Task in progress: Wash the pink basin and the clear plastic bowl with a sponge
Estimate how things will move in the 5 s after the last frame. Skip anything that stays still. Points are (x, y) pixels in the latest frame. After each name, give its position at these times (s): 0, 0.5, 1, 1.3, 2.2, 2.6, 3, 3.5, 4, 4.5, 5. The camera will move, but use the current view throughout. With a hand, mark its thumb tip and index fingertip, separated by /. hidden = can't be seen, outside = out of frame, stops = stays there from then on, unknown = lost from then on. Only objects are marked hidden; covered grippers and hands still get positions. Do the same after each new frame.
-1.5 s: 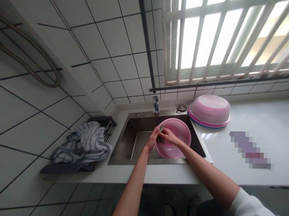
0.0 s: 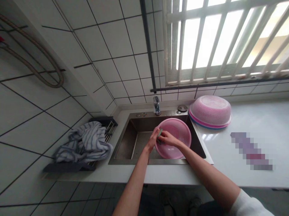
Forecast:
green scouring sponge: (159, 135) (160, 134) (158, 138) (162, 132) (163, 132) (163, 132) (164, 131) (160, 133) (159, 135) (163, 132) (161, 134)

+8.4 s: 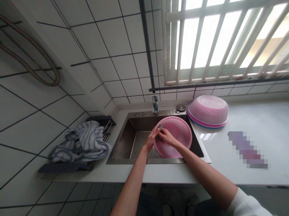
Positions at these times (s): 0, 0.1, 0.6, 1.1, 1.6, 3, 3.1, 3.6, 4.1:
green scouring sponge: (160, 130) (159, 132) (162, 131) (158, 133) (162, 132) (160, 137) (158, 135) (159, 133) (156, 138)
right hand: (158, 130)/(158, 132) (157, 131)/(158, 133) (158, 130)/(159, 132) (158, 132)/(157, 134) (159, 131)/(159, 133) (156, 134)/(156, 136) (155, 136)/(156, 138) stops

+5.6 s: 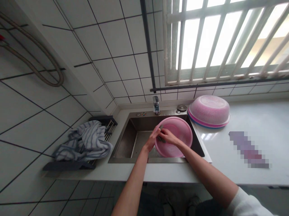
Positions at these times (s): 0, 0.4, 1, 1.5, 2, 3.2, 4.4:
right hand: (158, 132)/(159, 134) (158, 132)/(159, 135) (158, 131)/(160, 133) (158, 131)/(160, 134) (164, 126)/(164, 128) (158, 131)/(159, 133) (157, 132)/(158, 134)

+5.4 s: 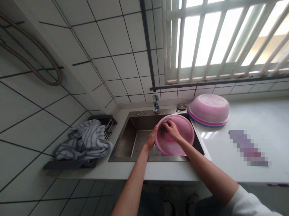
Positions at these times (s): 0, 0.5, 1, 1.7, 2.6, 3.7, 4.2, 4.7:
green scouring sponge: (163, 128) (157, 138) (161, 130) (160, 131) (160, 129) (160, 131) (159, 132) (156, 132)
right hand: (162, 124)/(162, 127) (155, 137)/(157, 138) (158, 130)/(159, 132) (158, 129)/(160, 132) (157, 132)/(158, 134) (157, 132)/(160, 134) (156, 133)/(158, 135) (155, 134)/(158, 136)

